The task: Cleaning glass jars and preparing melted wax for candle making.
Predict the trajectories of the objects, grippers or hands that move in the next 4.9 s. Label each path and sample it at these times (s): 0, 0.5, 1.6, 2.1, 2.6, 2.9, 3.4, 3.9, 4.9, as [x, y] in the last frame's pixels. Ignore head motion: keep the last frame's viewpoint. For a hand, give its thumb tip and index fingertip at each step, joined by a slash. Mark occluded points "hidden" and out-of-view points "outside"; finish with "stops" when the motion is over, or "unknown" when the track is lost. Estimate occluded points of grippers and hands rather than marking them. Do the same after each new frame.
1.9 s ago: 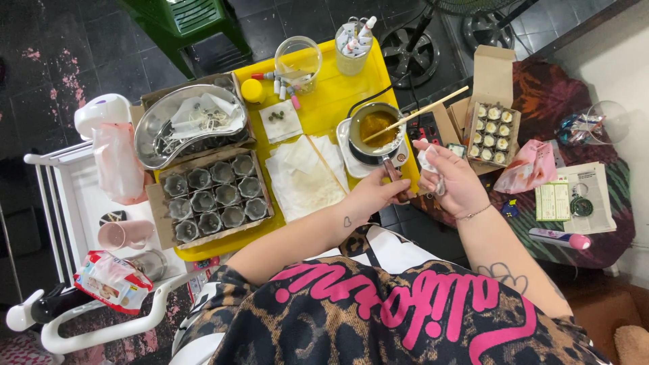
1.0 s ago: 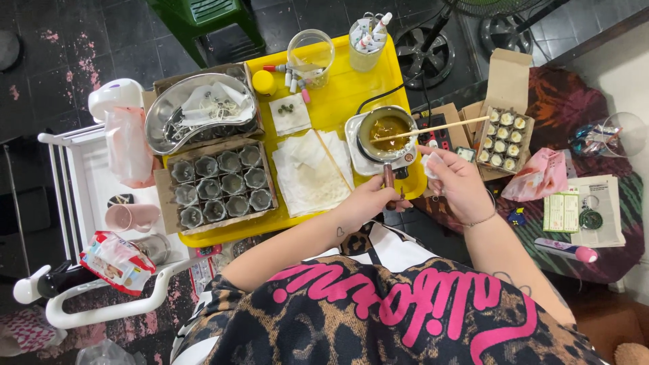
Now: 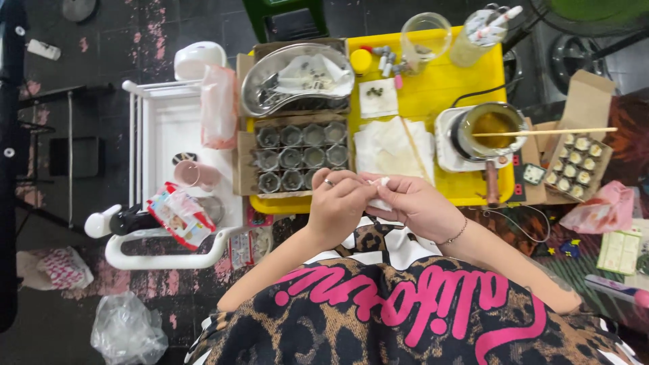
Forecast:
crumpled white tissue: [380, 196] [367, 203] [372, 210] [449, 203] [503, 104] [484, 98] [456, 128] [387, 183] [445, 176]
small faceted glass jar: [269, 182] [263, 180] [253, 172] [354, 145] [470, 99] [499, 91] [386, 124] [242, 173] [263, 138]
left hand: [369, 195]/[375, 191] [276, 190]/[255, 176] [260, 181]/[239, 168] [330, 148]/[350, 134] [438, 129]/[430, 107] [460, 128]/[452, 102] [373, 148]/[360, 129] [249, 178]/[233, 164] [339, 150]/[335, 140]
right hand: [383, 185]/[360, 179] [379, 196]/[366, 185] [380, 207]/[366, 193] [444, 208]/[425, 185] [488, 113]/[493, 101] [475, 110]/[464, 97] [451, 132]/[441, 121] [403, 194]/[396, 184] [451, 190]/[452, 185]

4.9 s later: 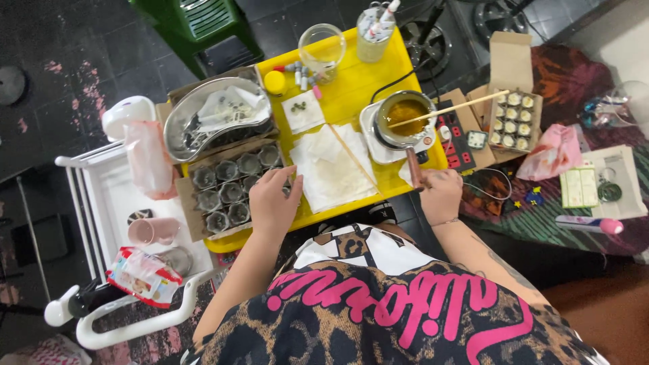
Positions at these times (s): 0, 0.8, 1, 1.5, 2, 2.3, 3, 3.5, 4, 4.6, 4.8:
wooden stirring stick: [449, 109] [449, 109] [449, 109] [449, 109] [424, 112] [433, 92] [435, 103] [415, 132] [391, 125] [394, 87] [391, 85]
small steel pot with wooden handle: [405, 119] [405, 119] [405, 119] [405, 119] [405, 119] [379, 112] [370, 117] [368, 122] stops
left hand: [300, 178]/[294, 168] [302, 156]/[344, 157] [311, 159]/[350, 160] [323, 167]/[337, 176] [374, 173]/[388, 179] [386, 176]/[399, 180] [387, 177]/[395, 187] stops
right hand: [420, 180]/[420, 176] [474, 157]/[465, 155] [407, 175]/[406, 171] [448, 143]/[427, 151] [454, 101]/[442, 97] [450, 81]/[438, 90] [447, 101]/[441, 101] [421, 130]/[420, 130] [403, 121]/[396, 116] [407, 76]/[400, 77] [401, 73]/[396, 81]

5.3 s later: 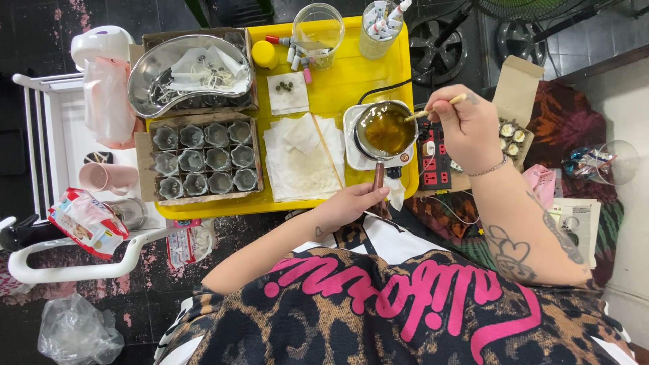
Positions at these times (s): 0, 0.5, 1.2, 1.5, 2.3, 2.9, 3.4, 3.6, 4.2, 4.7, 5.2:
wooden stirring stick: [435, 108] [432, 100] [437, 120] [445, 104] [390, 101] [397, 78] [433, 94] [441, 113] [410, 105] [367, 101] [361, 143]
left hand: [386, 189]/[388, 203] [388, 190]/[388, 206] [388, 190]/[389, 207] [388, 191]/[389, 208] [389, 192]/[389, 207] [389, 192]/[391, 205] [388, 190]/[391, 203] [388, 191]/[390, 203] [389, 193]/[389, 208] [393, 199]/[391, 210] [394, 200]/[389, 212]
right hand: [434, 100]/[432, 106] [435, 93]/[431, 99] [441, 115]/[438, 117] [455, 102]/[448, 101] [388, 95]/[386, 100] [395, 66]/[395, 73] [436, 82]/[433, 89] [443, 103]/[439, 106] [407, 99]/[402, 93] [364, 105]/[362, 103] [358, 145]/[352, 141]

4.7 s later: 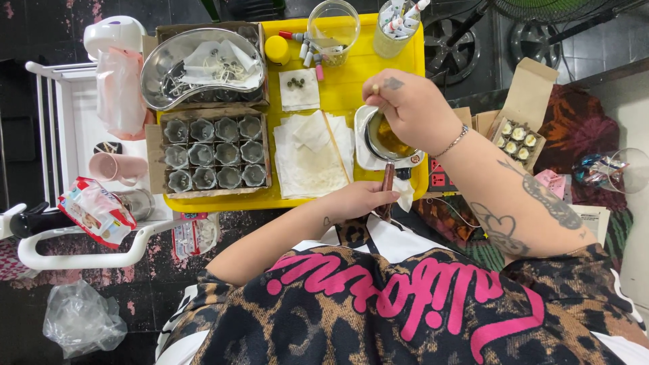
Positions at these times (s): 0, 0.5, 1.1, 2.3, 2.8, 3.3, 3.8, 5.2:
crumpled white tissue: [405, 193] [405, 193] [405, 193] [405, 178] [380, 176] [360, 158] [364, 144] [347, 116]
wooden stirring stick: [376, 94] [369, 137] [437, 131] [459, 138] stops
left hand: [398, 196]/[395, 207] [399, 196]/[394, 209] [395, 194]/[394, 206] [410, 202]/[421, 195] [367, 198]/[379, 195] [360, 168]/[359, 164] [365, 160]/[371, 146] [338, 119]/[331, 116]
right hand: [373, 98]/[371, 96] [366, 139]/[360, 134] [445, 125]/[438, 125] [481, 143]/[470, 136] stops

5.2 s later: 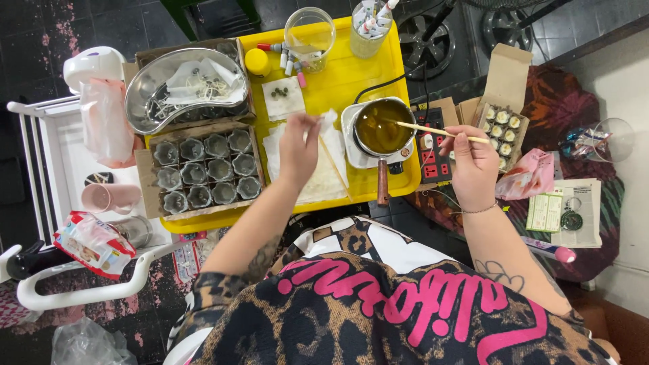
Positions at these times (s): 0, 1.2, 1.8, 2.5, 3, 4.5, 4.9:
crumpled white tissue: [327, 121] [348, 111] [348, 114] [350, 112] [343, 124] [343, 154] [354, 167]
wooden stirring stick: [442, 132] [438, 134] [438, 134] [440, 136] [438, 134] [429, 135] [428, 132]
left hand: [319, 125]/[311, 122] [347, 116]/[342, 100] [345, 128]/[336, 114] [344, 112]/[341, 96] [337, 127]/[337, 110] [350, 161]/[337, 157] [349, 170]/[334, 165]
right hand: [458, 135]/[449, 132] [455, 137]/[446, 131] [455, 136]/[446, 130] [454, 138]/[445, 132] [454, 136]/[445, 130] [444, 138]/[435, 132] [444, 135]/[434, 127]

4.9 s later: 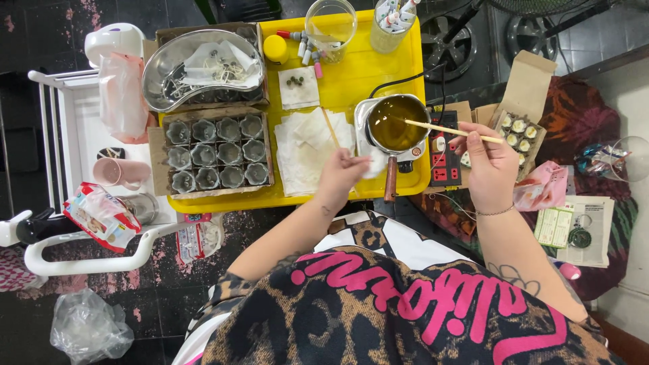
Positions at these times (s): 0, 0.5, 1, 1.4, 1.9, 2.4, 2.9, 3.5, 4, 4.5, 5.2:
crumpled white tissue: [372, 162] [338, 166] [338, 170] [336, 168] [337, 169] [338, 167] [325, 166] [323, 188] [356, 189] [400, 203] [484, 102]
wooden stirring stick: [454, 131] [456, 127] [441, 157] [459, 145] [505, 132] [496, 146] [402, 182] [373, 167] [361, 148] stops
small steel pot with wooden handle: [398, 124] [398, 124] [398, 124] [398, 124] [398, 124] [398, 124] [398, 124] [398, 124] [398, 124] [398, 124] [427, 115]
left hand: [367, 165]/[352, 160] [332, 171]/[320, 161] [332, 172]/[321, 164] [330, 172]/[319, 165] [331, 171]/[320, 164] [332, 171]/[321, 164] [316, 170]/[305, 163] [319, 191]/[309, 183] [344, 194]/[337, 180] [378, 207]/[378, 192] [396, 170]/[405, 173]
right hand: [471, 135]/[461, 127] [473, 132]/[472, 129] [451, 167]/[452, 165] [482, 161]/[480, 158] [562, 140]/[554, 141] [537, 153]/[530, 154] [416, 208]/[415, 200] [379, 210]/[372, 193] [369, 226]/[368, 196] [406, 221]/[413, 209] [481, 108]/[490, 93]

